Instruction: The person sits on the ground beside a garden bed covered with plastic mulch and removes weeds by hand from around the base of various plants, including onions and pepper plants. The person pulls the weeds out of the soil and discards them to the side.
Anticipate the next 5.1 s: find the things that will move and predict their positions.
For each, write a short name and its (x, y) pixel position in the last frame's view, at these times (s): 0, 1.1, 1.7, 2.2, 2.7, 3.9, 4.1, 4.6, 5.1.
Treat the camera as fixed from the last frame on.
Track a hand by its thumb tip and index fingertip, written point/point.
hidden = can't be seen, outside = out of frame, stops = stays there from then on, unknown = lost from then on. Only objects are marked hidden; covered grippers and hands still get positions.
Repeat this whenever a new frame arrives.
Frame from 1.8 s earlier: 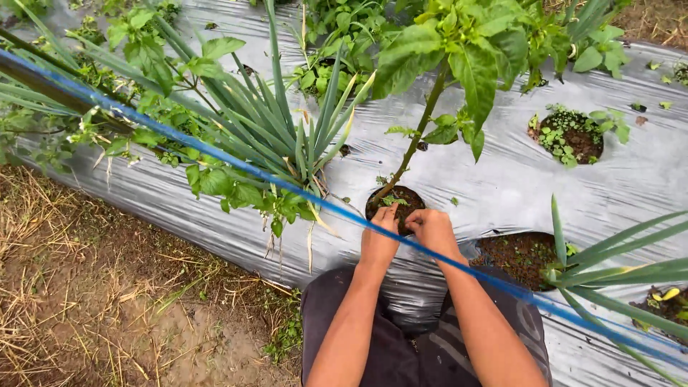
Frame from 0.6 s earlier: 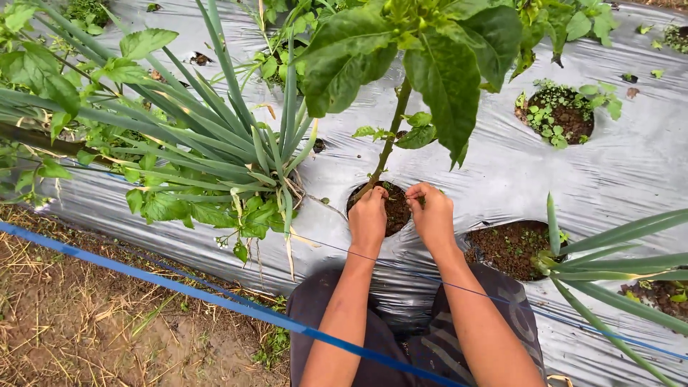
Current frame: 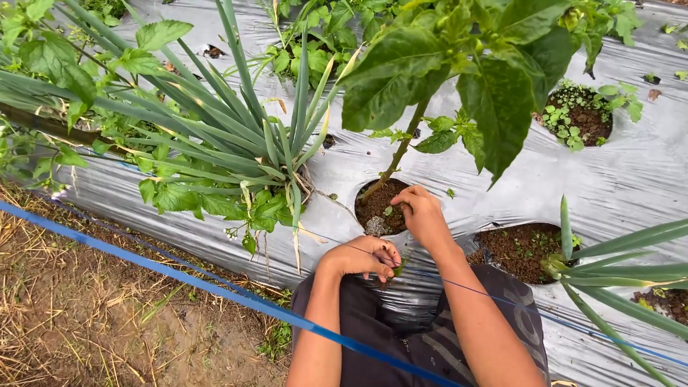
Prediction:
small muddy weed sprig: hidden hidden hidden hidden hidden (378, 216) (381, 215) (394, 240) (422, 281)
left hand: (392, 276)/(396, 268) (352, 198)/(361, 194) (337, 200)/(338, 197) (365, 237)/(367, 234) (362, 230)/(364, 226) (372, 218)/(375, 214) (373, 218)/(375, 215) (397, 259)/(402, 254) (436, 311)/(430, 320)
right hand: (404, 206)/(392, 204) (396, 205)/(393, 204) (397, 212)/(389, 208) (392, 230)/(385, 221) (398, 216)/(395, 215) (385, 234)/(389, 229) (385, 229)/(389, 228) (423, 287)/(422, 286) (442, 330)/(441, 334)

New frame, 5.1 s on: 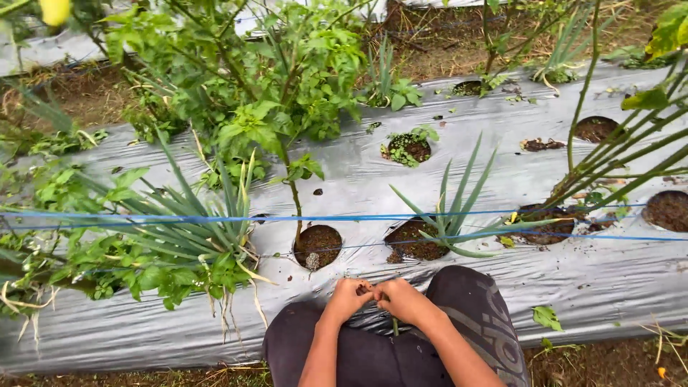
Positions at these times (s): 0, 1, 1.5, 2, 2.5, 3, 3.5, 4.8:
small muddy weed sprig: (367, 289) (398, 306) (398, 306) (398, 306) hidden hidden hidden hidden
left hand: (373, 294)/(370, 302) (388, 266)/(390, 251) (376, 234)/(381, 226) (400, 153)/(404, 149) (399, 157)/(400, 151) (401, 161)/(400, 157) (401, 168)/(399, 164) (398, 166)/(398, 162)
right hand: (380, 303)/(380, 306) (443, 263)/(440, 263) (497, 257)/(498, 270) (442, 167)/(443, 167) (405, 163)/(400, 159) (407, 138)/(405, 136) (395, 151)/(393, 146) (412, 142)/(408, 134)

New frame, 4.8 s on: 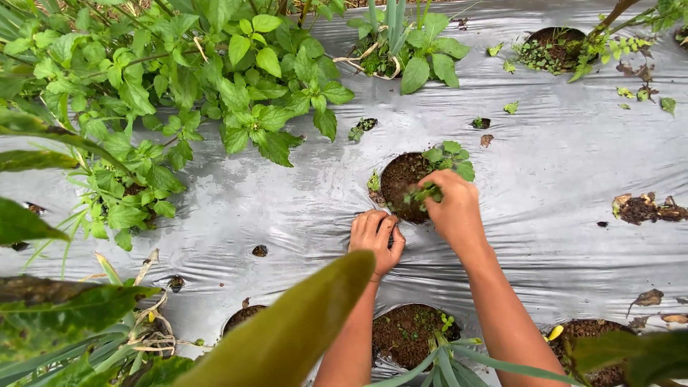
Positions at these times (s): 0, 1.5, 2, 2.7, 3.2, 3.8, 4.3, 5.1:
bunch of round-leaved weeds: (432, 188) (469, 163) (418, 170) (389, 203) (448, 197) (460, 193) (515, 277) (493, 319)
left hand: (395, 229)/(397, 221) (394, 231)/(395, 226) (395, 232)/(394, 226) (393, 232)/(391, 228) (394, 230)/(395, 224) (394, 231)/(396, 225) (399, 229)/(397, 227) (400, 366)/(414, 339)
right hand: (426, 194)/(421, 185) (466, 176)/(462, 157) (431, 172)/(417, 168) (402, 211)/(387, 194) (467, 206)/(446, 194) (458, 203)/(453, 187) (512, 292)/(521, 274) (449, 325)/(441, 308)

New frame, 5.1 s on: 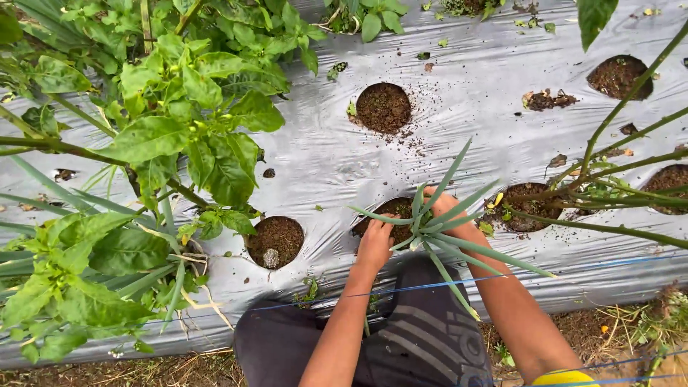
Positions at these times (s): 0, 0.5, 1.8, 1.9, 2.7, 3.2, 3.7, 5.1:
bunch of round-leaved weeds: (455, 199) (452, 225) hidden hidden (479, 223) (491, 256) (467, 298) (358, 318)
left hand: (389, 239)/(397, 217) (403, 220)/(412, 205) (410, 232)/(407, 213) (411, 228)/(411, 215) (400, 219)/(403, 217) (373, 273)/(379, 267) (370, 303)/(375, 301) (315, 341)/(314, 305)
right hand: (423, 209)/(415, 197) (444, 219)/(445, 216) (423, 214)/(423, 212) (422, 214)/(422, 214) (461, 222)/(463, 214) (478, 254)/(477, 247) (467, 304)/(449, 293) (371, 332)/(354, 304)

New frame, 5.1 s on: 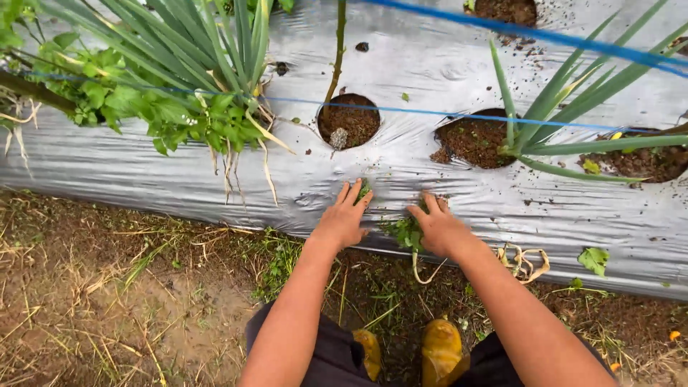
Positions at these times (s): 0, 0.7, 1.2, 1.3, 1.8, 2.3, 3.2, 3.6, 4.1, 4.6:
bunch of round-leaved weeds: (409, 230) (393, 290) (393, 290) (393, 290) (393, 290) (393, 290) (393, 290) hidden hidden hidden
left hand: (362, 232)/(370, 195) (368, 262)/(366, 241) (367, 250)/(366, 230) (366, 243)/(364, 224) (370, 229)/(378, 215) (398, 248)/(386, 238) (265, 278)/(269, 239) (211, 247)/(205, 233) (228, 242)/(225, 204) (211, 144)/(217, 146)
right hand: (425, 243)/(412, 211) (414, 258)/(383, 240) (418, 262)/(400, 245) (415, 254)/(394, 240) (463, 248)/(427, 231) (450, 253)/(421, 236) (296, 198)/(295, 184) (232, 208)/(236, 193) (201, 185)/(211, 189) (251, 158)/(254, 152)

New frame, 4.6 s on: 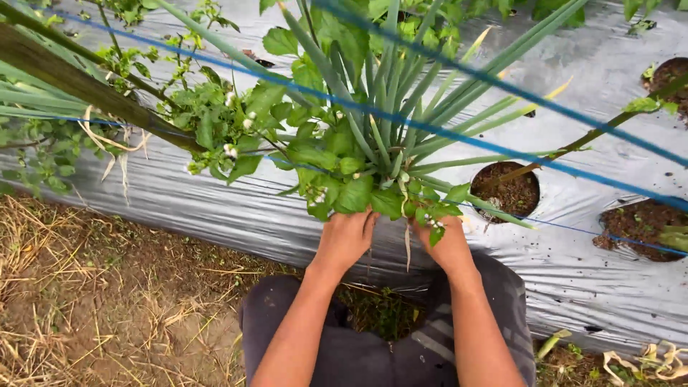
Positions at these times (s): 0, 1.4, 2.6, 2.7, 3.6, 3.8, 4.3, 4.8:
broad-leaved weed stem: (430, 210) (403, 187) (374, 186) (372, 186) (384, 259) (378, 268) stops
left hand: (373, 218)/(373, 218) (403, 154)/(396, 131) (387, 138)/(380, 126) (390, 140)/(389, 129) (392, 156)/(385, 138) (394, 151)/(387, 134) (387, 147)/(373, 150) (387, 128)/(369, 150)
right hand: (412, 236)/(409, 225) (381, 195)/(381, 189) (383, 212)/(377, 190) (377, 204)/(373, 187) (401, 276)/(397, 255) (399, 245)/(387, 221) (365, 185)/(367, 159) (374, 190)/(364, 181)

